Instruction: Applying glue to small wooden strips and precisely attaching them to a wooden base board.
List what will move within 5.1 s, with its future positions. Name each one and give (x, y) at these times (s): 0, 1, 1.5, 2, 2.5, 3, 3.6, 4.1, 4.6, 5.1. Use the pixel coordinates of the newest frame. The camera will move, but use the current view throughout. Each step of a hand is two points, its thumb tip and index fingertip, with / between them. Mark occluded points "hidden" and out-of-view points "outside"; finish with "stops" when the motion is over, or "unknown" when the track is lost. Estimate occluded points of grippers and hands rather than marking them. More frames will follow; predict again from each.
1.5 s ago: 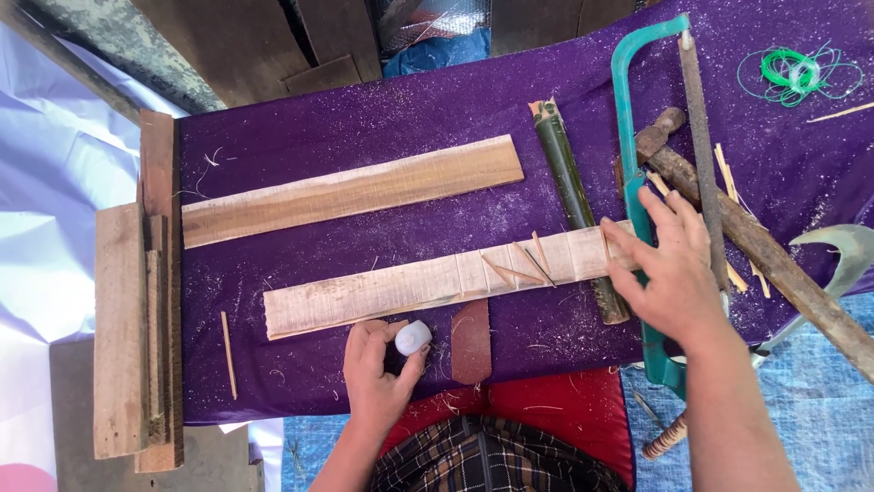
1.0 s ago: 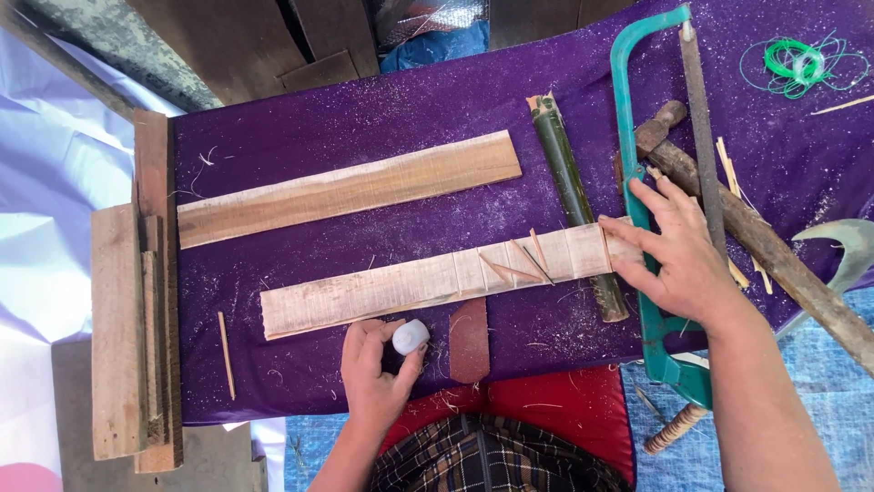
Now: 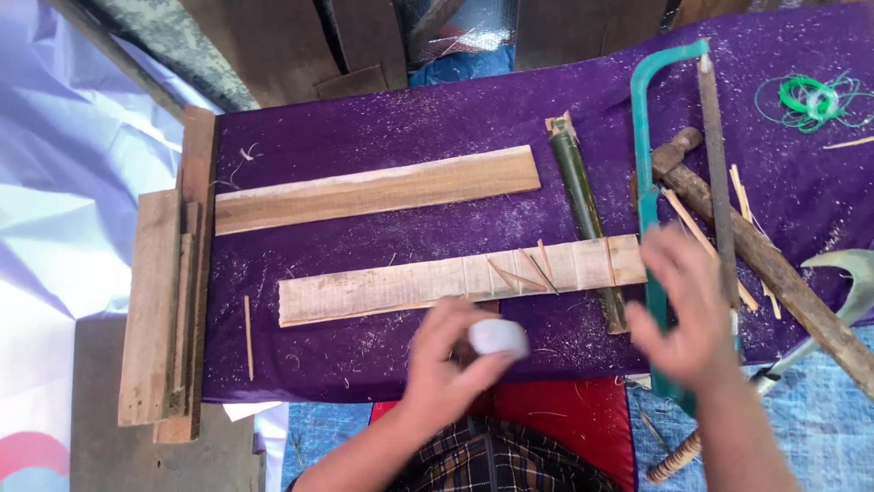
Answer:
small white glue bottle: (497, 338) (673, 253) (642, 241) (638, 237) (633, 239) (631, 239) (631, 241) (638, 257) (638, 270) (639, 274)
left hand: (511, 351)/(498, 324) (414, 332)/(357, 281) (387, 339)/(353, 305) (384, 338)/(356, 307) (385, 337)/(358, 308) stops
right hand: (626, 313)/(633, 250) (689, 279)/(755, 210) (664, 265)/(716, 180) (660, 261)/(712, 175) (659, 259)/(706, 175) (657, 261)/(701, 176) (659, 261)/(705, 177) (664, 280)/(717, 195) (670, 291)/(713, 211) (670, 297)/(714, 212)

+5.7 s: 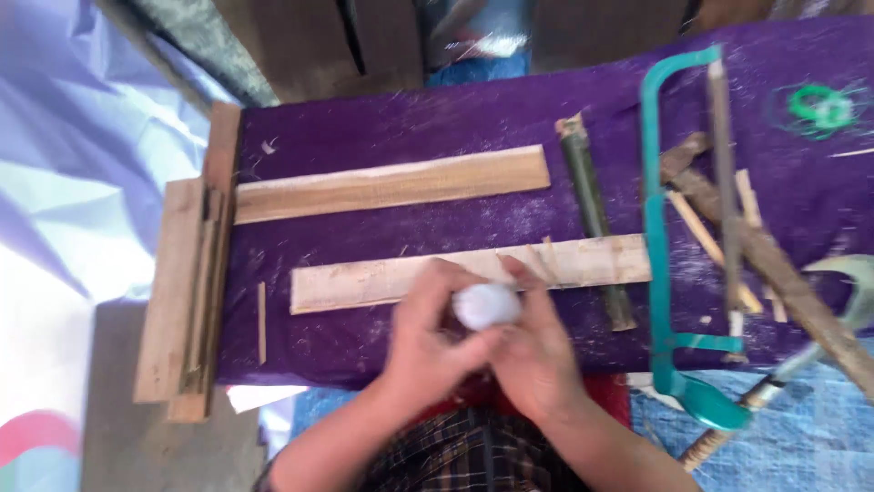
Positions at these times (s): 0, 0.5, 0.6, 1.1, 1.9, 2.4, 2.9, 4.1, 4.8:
small white glue bottle: (485, 306) (401, 232) stops
thin wooden strip: hidden hidden hidden (515, 273) (583, 256) (578, 263) stops
left hand: (506, 325)/(486, 294) (409, 244)/(393, 221) (410, 247)/(391, 215) (403, 258)/(363, 205) (547, 290)/(548, 229) (554, 296)/(572, 244) (556, 293)/(573, 243) (570, 286)/(567, 234) (573, 284)/(566, 235)
right hand: (495, 332)/(504, 263) (539, 293)/(545, 268) (541, 292)/(539, 272) (540, 282)/(526, 269) (590, 274)/(604, 250) (579, 279)/(591, 249) (586, 290)/(597, 260) (589, 295)/(596, 259) (589, 293)/(603, 250)

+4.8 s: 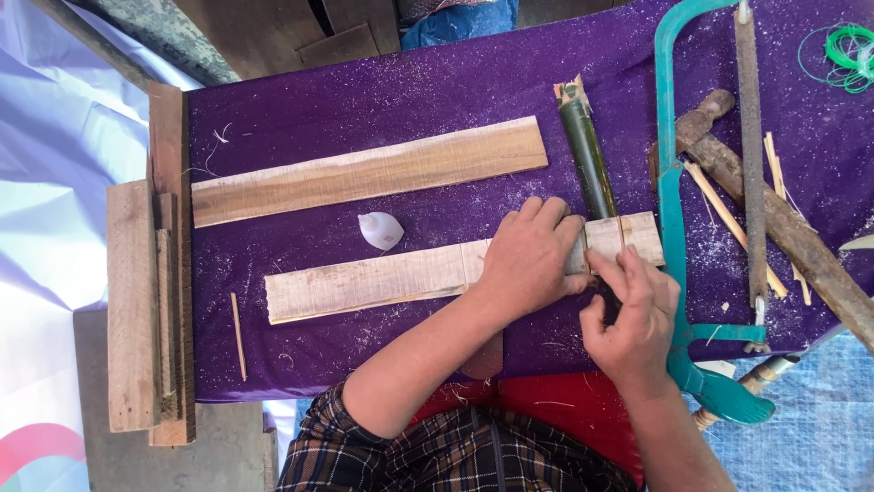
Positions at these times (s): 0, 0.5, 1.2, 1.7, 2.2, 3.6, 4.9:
small white nozzle cap: hidden hidden hidden hidden hidden (455, 326) (444, 312)
left hand: (583, 281)/(575, 225) (583, 277)/(576, 228) (587, 287)/(569, 228) (589, 298)/(573, 220) (458, 345)/(452, 316) (269, 369)/(380, 313) outside/(426, 443)
right hand: (603, 293)/(621, 249) (613, 288)/(621, 229) (650, 275)/(660, 231) (680, 271)/(718, 190) (543, 308)/(563, 287) (433, 350)/(441, 334) (430, 490)/(425, 335)

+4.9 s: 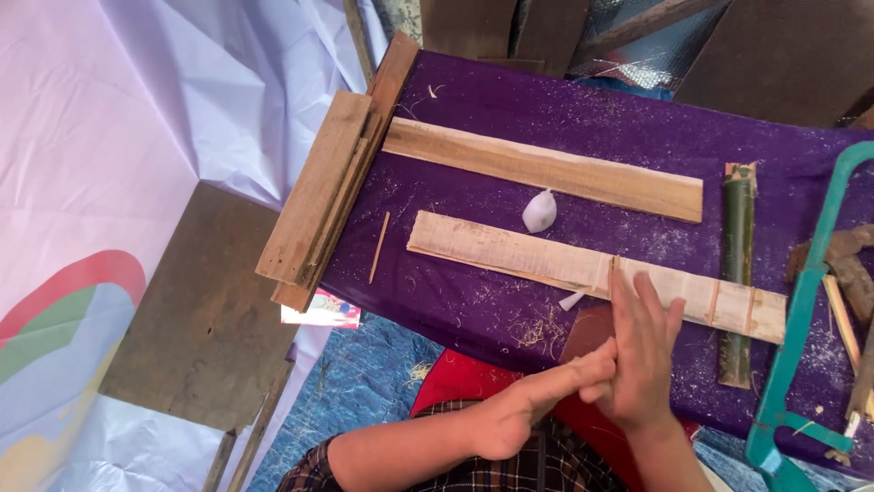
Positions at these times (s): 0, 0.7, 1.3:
left hand: (533, 412)/(608, 362) (531, 273)/(491, 202) (549, 221)/(534, 206)
right hand: (581, 407)/(608, 291) (621, 388)/(615, 389) (641, 379)/(648, 348)

